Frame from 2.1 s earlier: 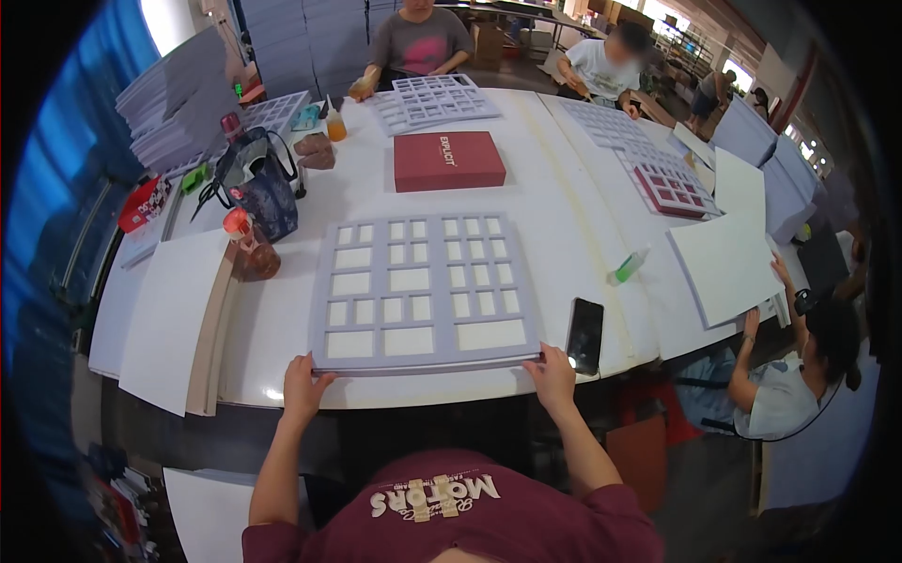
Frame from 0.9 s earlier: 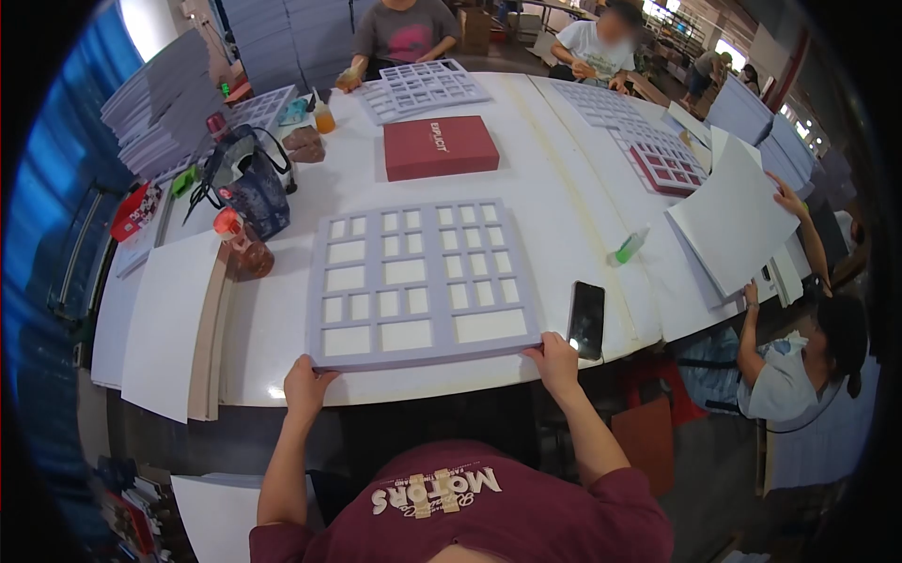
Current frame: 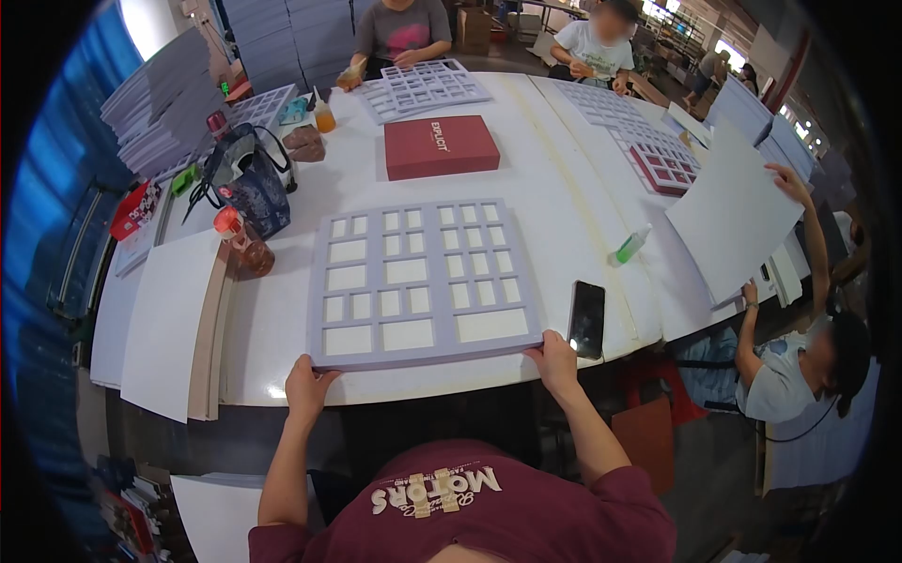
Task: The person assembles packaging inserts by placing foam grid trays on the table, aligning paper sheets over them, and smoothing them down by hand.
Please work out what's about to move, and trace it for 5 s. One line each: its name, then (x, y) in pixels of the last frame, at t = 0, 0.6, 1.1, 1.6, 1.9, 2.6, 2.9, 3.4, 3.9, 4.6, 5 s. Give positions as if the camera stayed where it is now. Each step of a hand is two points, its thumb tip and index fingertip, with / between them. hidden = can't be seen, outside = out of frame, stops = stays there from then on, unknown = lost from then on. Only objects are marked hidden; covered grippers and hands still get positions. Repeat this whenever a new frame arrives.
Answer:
white paper sheet: (172, 317) (172, 317) (172, 317) (172, 317) (172, 317) (172, 317) (172, 317) (172, 317) (172, 317) (157, 318) (174, 337)
left hand: (336, 375)/(314, 372) (336, 375)/(314, 371) (336, 375)/(314, 371) (335, 375)/(314, 371) (335, 375)/(314, 371) (336, 375)/(315, 371) (336, 375)/(315, 371) (334, 374)/(314, 370) (199, 353)/(181, 351) (168, 389)/(167, 391) (172, 429)/(173, 429)

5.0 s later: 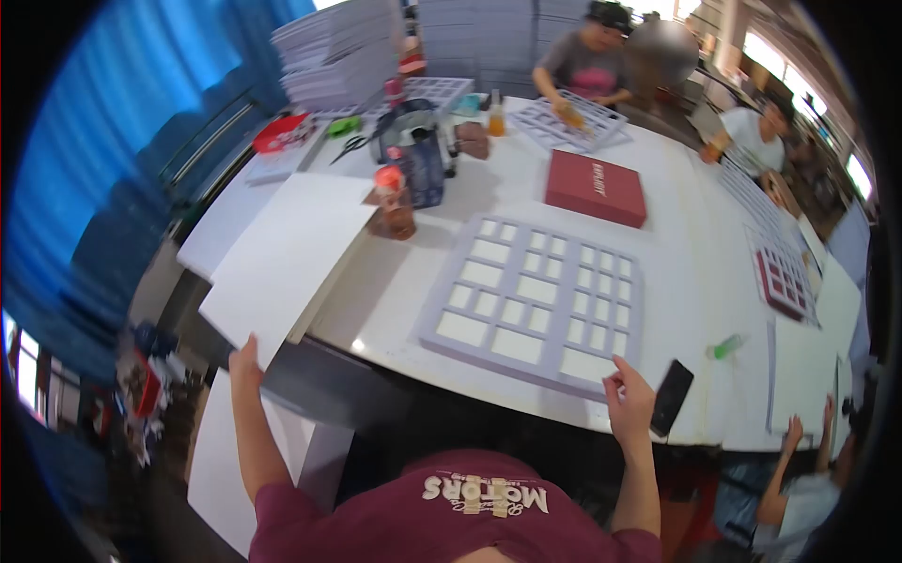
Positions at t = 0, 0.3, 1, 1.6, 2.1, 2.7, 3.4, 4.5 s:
white paper sheet: (289, 256) (244, 243) (543, 277) (550, 287) (548, 289) (544, 291) (543, 291) (540, 298)
left hand: (248, 332)/(248, 332) (224, 323)/(223, 319) (432, 290)/(437, 278) (453, 285)/(457, 276) (451, 287)/(455, 276) (449, 289)/(453, 276) (448, 296)/(445, 273) (438, 298)/(438, 279)
right hand: (608, 381)/(617, 358) (604, 381)/(614, 360) (642, 374)/(644, 361) (630, 386)/(638, 375) (627, 386)/(634, 375) (624, 389)/(641, 373) (562, 415)/(570, 377) (561, 414)/(569, 375)

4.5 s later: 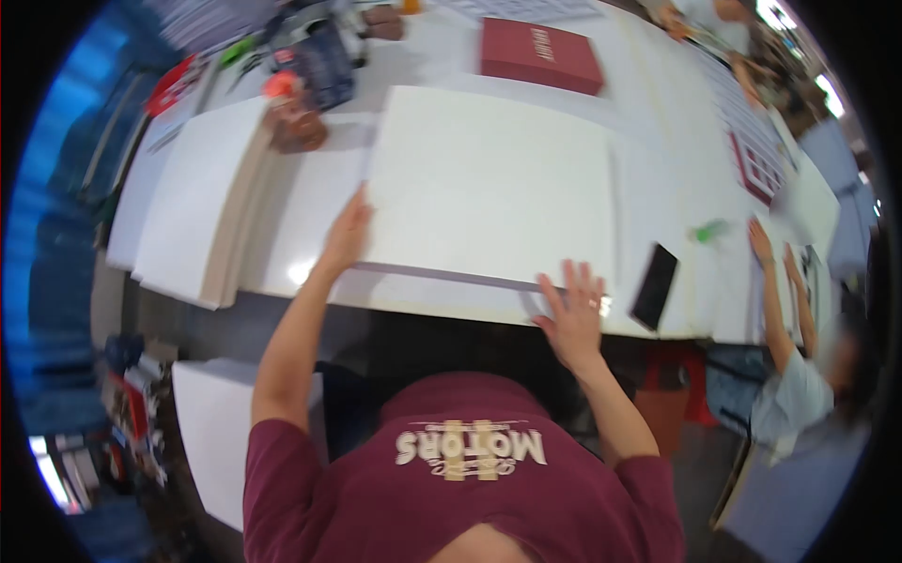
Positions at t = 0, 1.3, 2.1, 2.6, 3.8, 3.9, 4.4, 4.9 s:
left hand: (367, 208)/(363, 184) (366, 213)/(372, 183) (368, 212)/(371, 184) (368, 213)/(366, 188) (334, 208)/(318, 187) (334, 206)/(318, 187) (312, 206)/(301, 201) (317, 209)/(302, 200)
right hand: (538, 320)/(543, 275) (557, 141)/(580, 127) (386, 136)/(394, 108) (440, 249)/(441, 203) (616, 207)/(627, 192) stops

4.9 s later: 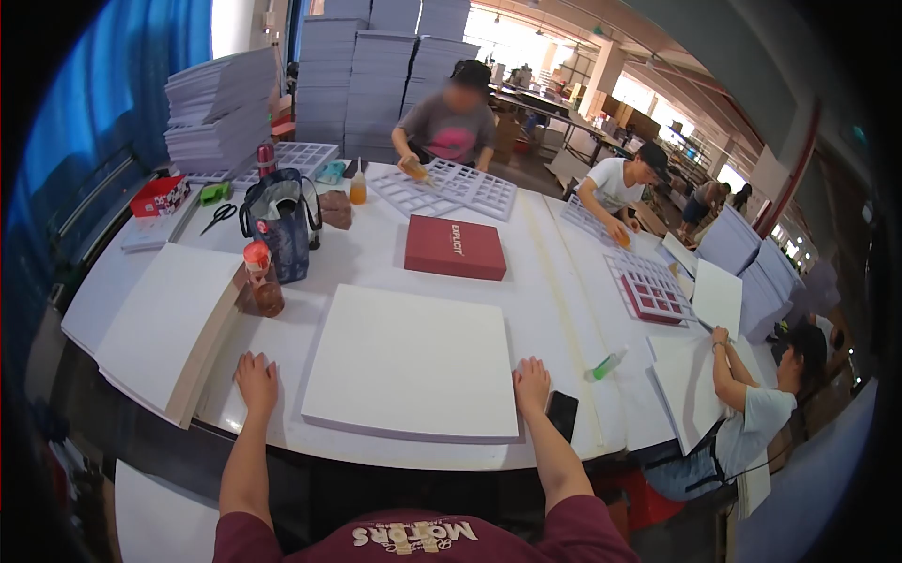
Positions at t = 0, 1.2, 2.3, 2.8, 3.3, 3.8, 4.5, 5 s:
lavender foam grid tray: (465, 187) (465, 187) (465, 187) (465, 187) (462, 247) (466, 241) (417, 368) (407, 359)
left hand: (271, 367)/(260, 357) (270, 368)/(260, 356) (271, 368)/(260, 355) (270, 366)/(261, 353) (270, 362)/(260, 349) (271, 362)/(260, 350) (271, 365)/(261, 355) (290, 397)/(281, 382)
right hand: (516, 373)/(525, 361) (516, 373)/(525, 361) (524, 367)/(534, 357) (508, 302)/(517, 278) (485, 280)/(475, 267) (472, 262)/(465, 250) (446, 440)/(435, 424) (459, 426)/(461, 392)

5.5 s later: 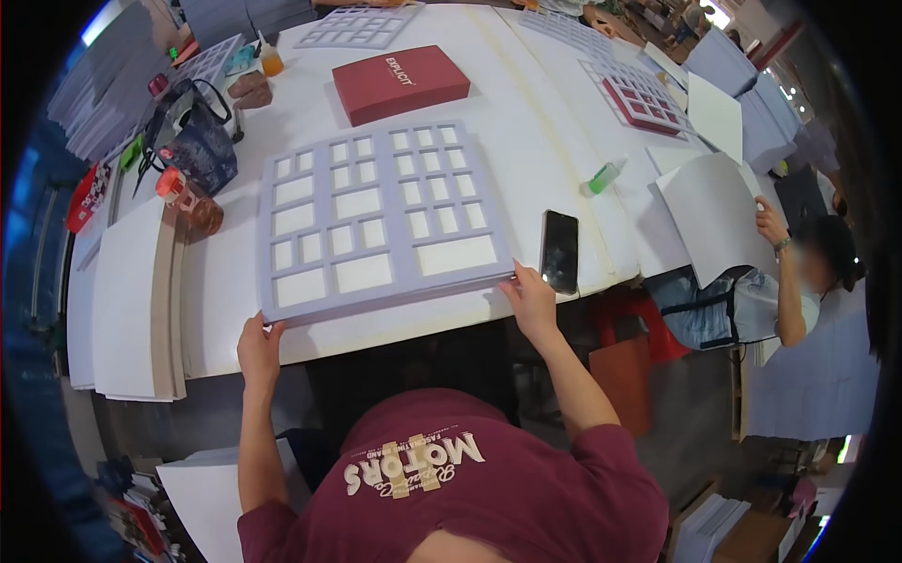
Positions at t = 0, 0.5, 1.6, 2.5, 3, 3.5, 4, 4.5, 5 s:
white paper sheet: (127, 298) (127, 298) (121, 295) (121, 317) (266, 168) (354, 194) (363, 205) stops
left hand: (281, 325)/(268, 316) (278, 324)/(259, 326) (147, 374)/(143, 372) (139, 418)/(137, 413) (175, 326)/(177, 314) (246, 279)/(251, 269) (252, 274)/(259, 266) stops
right hand: (503, 286)/(512, 259) (508, 279)/(512, 266) (522, 239)/(519, 229) (496, 245)/(492, 237) (516, 204)/(486, 199) (516, 245)/(517, 232) (507, 262)/(510, 245) (508, 262)/(512, 246) (475, 301)/(467, 266)

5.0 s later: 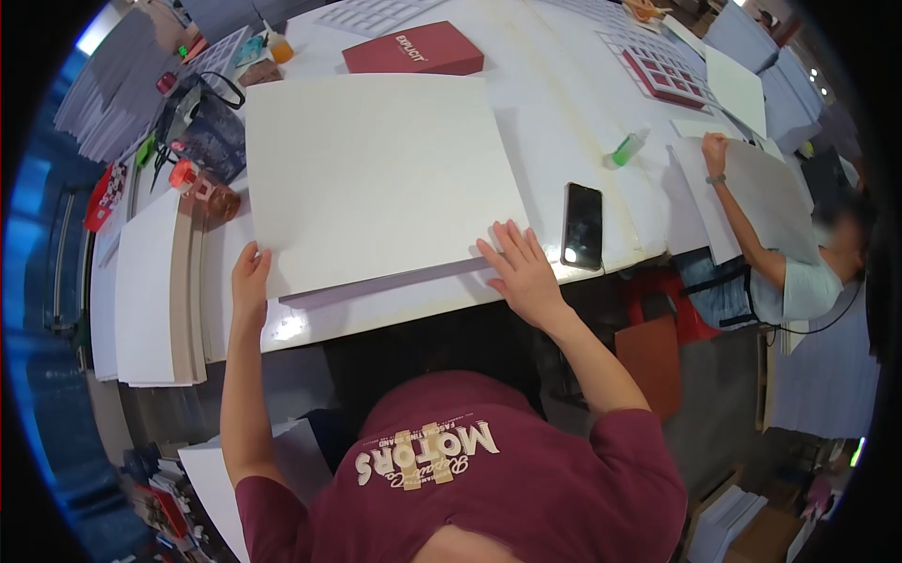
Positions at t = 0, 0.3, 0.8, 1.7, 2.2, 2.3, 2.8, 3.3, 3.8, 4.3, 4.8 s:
white paper sheet: (381, 180) (382, 177) (383, 183) (389, 190) stops
left hand: (268, 251)/(273, 242) (271, 253)/(274, 242) (274, 255)/(274, 244) (277, 263)/(269, 234) (276, 263)/(273, 239) (276, 263)/(273, 240) (277, 264)/(272, 242) (281, 268)/(269, 242) (277, 268)/(272, 239) (279, 268)/(271, 240) (269, 262)/(275, 245)
right hand: (495, 278)/(484, 241) (486, 288)/(474, 247) (425, 306)/(406, 266) (426, 302)/(402, 267) (442, 295)/(447, 244) (458, 279)/(472, 229) (450, 153)/(469, 123) (435, 123)/(458, 98) (331, 153)/(339, 121) (277, 175)/(279, 147) (302, 309)/(273, 275)

